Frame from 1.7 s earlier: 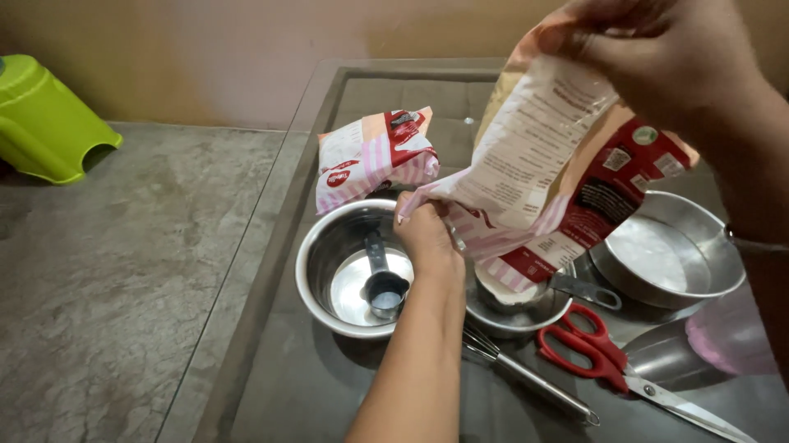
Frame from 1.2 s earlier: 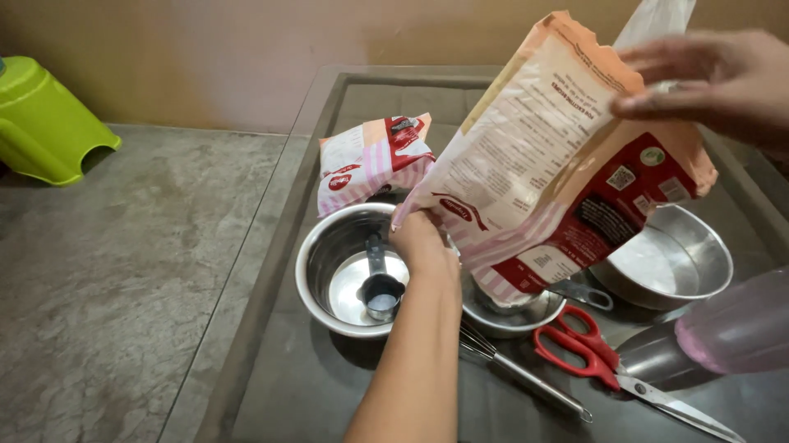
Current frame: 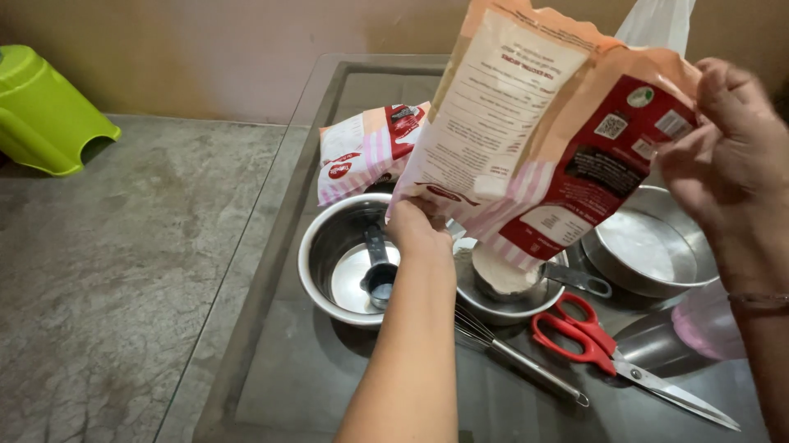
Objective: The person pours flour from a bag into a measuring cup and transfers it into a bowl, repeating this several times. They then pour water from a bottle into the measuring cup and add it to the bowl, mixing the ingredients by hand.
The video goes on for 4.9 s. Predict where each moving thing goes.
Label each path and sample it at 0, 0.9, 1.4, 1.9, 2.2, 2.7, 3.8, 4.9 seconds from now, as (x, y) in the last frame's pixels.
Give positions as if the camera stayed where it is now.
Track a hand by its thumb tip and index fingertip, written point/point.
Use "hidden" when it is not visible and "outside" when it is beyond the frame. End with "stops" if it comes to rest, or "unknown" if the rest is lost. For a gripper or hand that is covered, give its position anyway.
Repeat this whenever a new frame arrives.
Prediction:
opened pink and red flour bag: (549, 129) (559, 134) (544, 123) (551, 111) (567, 126) (571, 135) stops
left hand: (424, 190)/(420, 181) (427, 190)/(423, 181) (415, 181)/(415, 175) (429, 197)/(426, 192) (448, 214)/(443, 201) (445, 218)/(459, 205) (468, 217)/(468, 189) (532, 197)/(447, 155)
right hand: (731, 65)/(702, 67) (732, 85)/(688, 82) (659, 101)/(612, 80) (575, 162)/(578, 150) (583, 188)/(591, 169) (584, 200)/(598, 179) (573, 207)/(592, 162) (630, 186)/(631, 147)

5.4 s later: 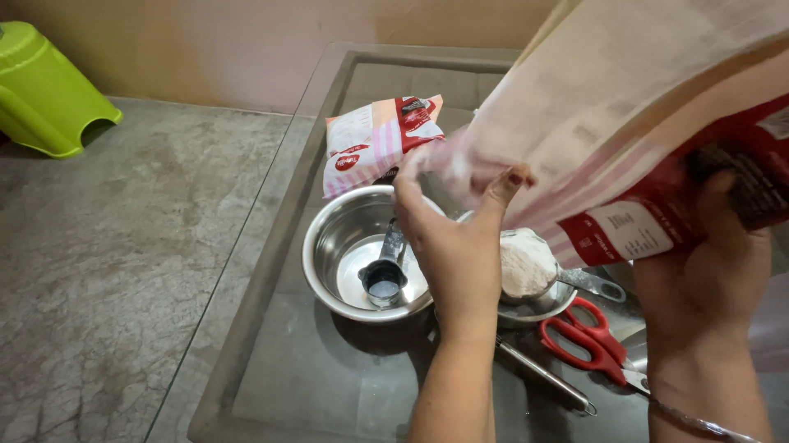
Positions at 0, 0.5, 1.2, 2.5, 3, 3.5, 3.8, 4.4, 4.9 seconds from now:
opened pink and red flour bag: (629, 141) (594, 143) (636, 106) (627, 170) (606, 155) (552, 144) (576, 118) (568, 100) (530, 102)
left hand: (519, 175)/(442, 157) (510, 198)/(481, 174) (568, 201)/(547, 184) (448, 199)/(454, 208) (488, 181)/(468, 209) (434, 174)/(440, 184) (433, 183)/(447, 165) (478, 199)/(474, 184) (471, 191)/(487, 190)
right hand: (722, 175)/(717, 144) (699, 190)/(678, 162) (575, 217)/(568, 193) (685, 198)/(685, 197) (707, 176)/(680, 182) (665, 190)/(648, 197) (689, 182)/(665, 183) (606, 215)/(609, 197) (600, 195)/(598, 185)

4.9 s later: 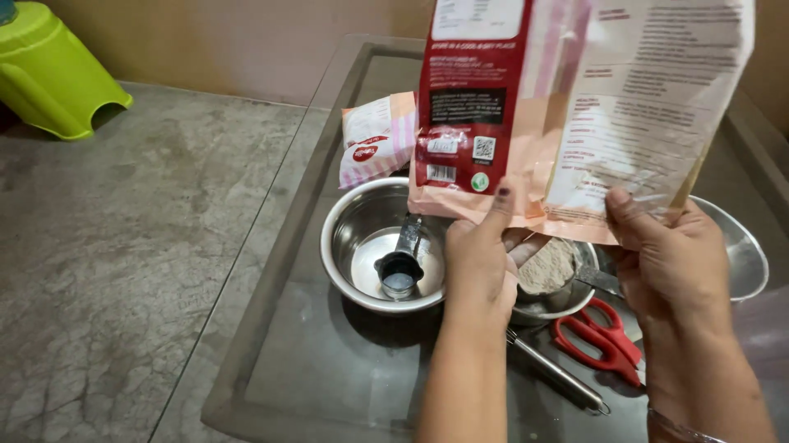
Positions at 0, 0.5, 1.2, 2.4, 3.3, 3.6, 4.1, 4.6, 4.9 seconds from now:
opened pink and red flour bag: (573, 92) (543, 96) (563, 81) (563, 126) (583, 132) stops
left hand: (494, 184)/(508, 185) (439, 185)/(485, 177) (510, 174)/(420, 161) (522, 173)/(506, 160) (465, 223)/(470, 206) (482, 239)/(492, 211) (526, 220)/(520, 199) (572, 198)/(552, 166) (619, 170)/(597, 136)
right hand: (621, 194)/(620, 184) (629, 188)/(606, 194) (610, 194)/(630, 153) (552, 187)/(573, 164) (557, 288)/(558, 256) (552, 252)/(557, 263) (547, 257)/(553, 242) (571, 233)/(569, 221) (597, 206)/(586, 198)

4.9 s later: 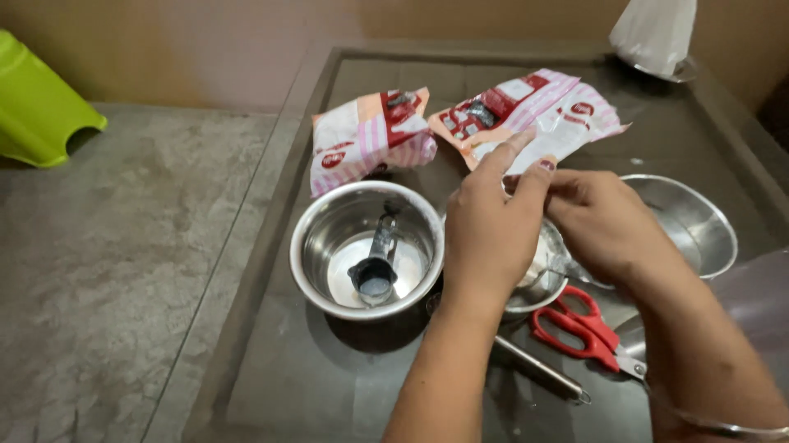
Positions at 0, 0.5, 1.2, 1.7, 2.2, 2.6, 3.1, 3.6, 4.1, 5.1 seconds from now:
large black measuring cup: (538, 262) (538, 262) (538, 262) (538, 262) (502, 257) (490, 258) (495, 236) (466, 221) (413, 234) (359, 232)
wide-rimmed steel bowl: (367, 249) (367, 249) (367, 249) (367, 249) (367, 249) (367, 249) (367, 249) (367, 249) (385, 246) (434, 234)
left hand: (543, 164)/(527, 133) (608, 74)/(590, 46) (506, 209)/(506, 191) (452, 201)/(469, 186) (442, 202)/(460, 190) (440, 215)/(429, 215) (436, 217)/(438, 225) (424, 202)/(439, 226) (373, 254)/(353, 238) (401, 260)/(398, 257)
right hand: (541, 197)/(533, 190) (586, 112)/(563, 123) (543, 242)/(554, 219) (575, 259)/(583, 232) (570, 255)/(579, 248) (576, 244)/(577, 241) (587, 244)/(566, 242) (584, 226)/(565, 223) (566, 227)/(549, 221) (512, 230)/(503, 215)

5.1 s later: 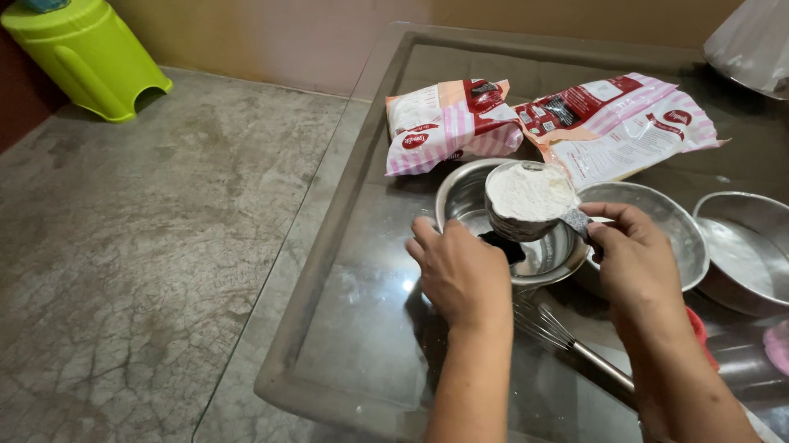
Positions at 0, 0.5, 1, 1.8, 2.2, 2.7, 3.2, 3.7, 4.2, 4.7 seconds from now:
large black measuring cup: (530, 198) (515, 186) (494, 174) (495, 187) (498, 187) (511, 204) (515, 212) (519, 211) (527, 208) (520, 213)
small black measuring cup: (503, 249) hidden hidden hidden (567, 211) (680, 211) (671, 240) (719, 232) (744, 237) (725, 251)
left hand: (471, 245)/(467, 242) (538, 205)/(541, 239) (518, 206)/(514, 230) (492, 213)/(508, 223) (472, 206)/(480, 224) (485, 221)/(484, 238) (489, 230)/(499, 242) (490, 227)/(500, 236) (493, 221)/(509, 242) (493, 230)/(506, 241)
right hand: (591, 227)/(581, 211) (560, 233)/(564, 211) (567, 226)/(555, 221) (519, 256)/(527, 243) (596, 225)/(587, 213) (689, 220)/(683, 215) (666, 231)/(662, 236) (699, 231)/(709, 255) (713, 268)/(712, 245) (700, 242)/(762, 249)

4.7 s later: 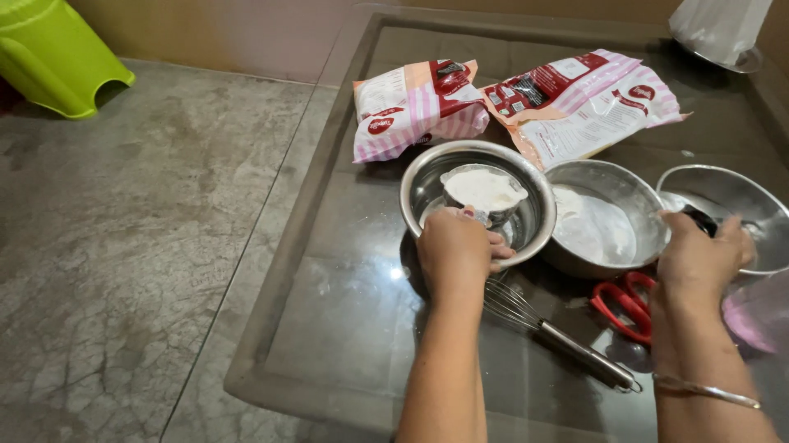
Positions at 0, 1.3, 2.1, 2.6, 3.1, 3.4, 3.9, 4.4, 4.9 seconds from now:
large black measuring cup: (483, 191) (449, 188) (446, 182) stops
wide-rimmed steel bowl: (478, 204) (478, 204) (473, 198) (475, 196) (476, 197) (477, 198) (499, 205) (529, 217) (523, 222)
round metal cake pan: (604, 217) (604, 217) (595, 212) (599, 210) (608, 201) (634, 167) (619, 117) (603, 110) (563, 99)
left hand: (466, 212)/(480, 223) (508, 221)/(504, 223) (459, 200)/(427, 175) (448, 221)/(407, 174) (457, 225)/(411, 174) (453, 226)/(405, 176) (472, 229)/(421, 181) (494, 234)/(452, 180) (474, 234)/(445, 186)
right hand: (670, 217)/(729, 221) (489, 240)/(496, 213) (593, 254)/(632, 218) (608, 247)/(680, 225) (635, 232)/(686, 204) (666, 215)/(731, 168) (666, 185)/(723, 134) (649, 186)/(699, 158) (592, 164)/(636, 166)

